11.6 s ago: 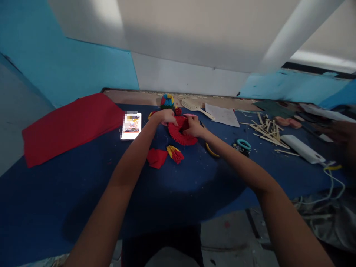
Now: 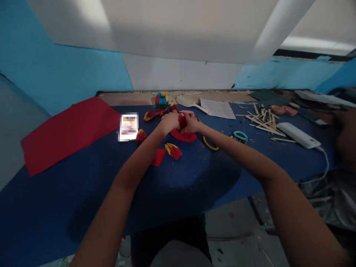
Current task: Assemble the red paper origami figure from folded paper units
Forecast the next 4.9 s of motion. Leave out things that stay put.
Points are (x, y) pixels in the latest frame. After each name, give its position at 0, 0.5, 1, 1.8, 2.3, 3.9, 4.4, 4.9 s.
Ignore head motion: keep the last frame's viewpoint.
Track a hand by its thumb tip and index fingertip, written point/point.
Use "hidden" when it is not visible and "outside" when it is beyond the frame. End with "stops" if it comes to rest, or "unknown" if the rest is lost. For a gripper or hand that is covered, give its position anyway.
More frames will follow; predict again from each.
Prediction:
left hand: (178, 130)/(176, 117) (179, 127)/(176, 120) (179, 125)/(180, 121) (179, 121)/(179, 120) unknown
right hand: (180, 135)/(182, 113) (182, 129)/(178, 118) (181, 124)/(181, 121) (179, 122)/(178, 119) (179, 120)/(178, 118) (181, 126)/(178, 120) (180, 124)/(178, 120) (180, 121)/(178, 117)

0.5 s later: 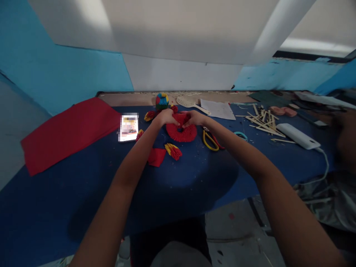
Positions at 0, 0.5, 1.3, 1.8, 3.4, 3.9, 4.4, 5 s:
right hand: (182, 129)/(178, 118) (181, 124)/(181, 122) (179, 122)/(178, 120) (179, 121)/(178, 119) (181, 126)/(178, 121) (180, 124)/(178, 121) (180, 122)/(178, 118) (181, 120)/(180, 119)

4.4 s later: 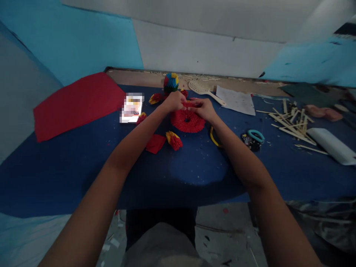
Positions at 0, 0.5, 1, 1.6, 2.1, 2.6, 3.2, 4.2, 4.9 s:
left hand: (185, 109)/(184, 107) (186, 106)/(184, 107) (185, 120)/(188, 107) (183, 121)/(188, 104) (184, 119)/(188, 104) (186, 117)/(189, 103) unknown
right hand: (187, 109)/(186, 104) (189, 107)/(188, 105) (190, 119)/(188, 101) (187, 119)/(186, 103) (195, 112)/(192, 101) (197, 115)/(191, 111) (190, 114)/(188, 103) (191, 112)/(190, 110) (190, 109)/(187, 109)

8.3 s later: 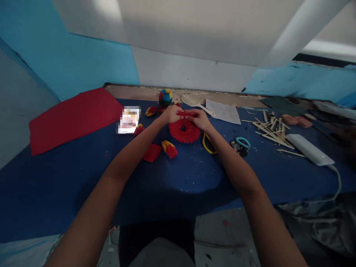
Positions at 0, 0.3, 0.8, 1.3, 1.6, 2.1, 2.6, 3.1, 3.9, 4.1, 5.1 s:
left hand: (182, 118)/(183, 118) (183, 118)/(181, 119) (182, 108)/(177, 115) (179, 123)/(179, 118) (180, 124)/(180, 119) (182, 120)/(180, 119) unknown
right hand: (185, 118)/(183, 113) (185, 117)/(184, 113) (187, 123)/(185, 116) (181, 123)/(180, 114) (182, 124)/(180, 113) (183, 119)/(181, 115) (184, 117)/(180, 114) (185, 120)/(185, 114) (182, 124)/(181, 115) (182, 119)/(180, 116) (180, 124)/(181, 109)

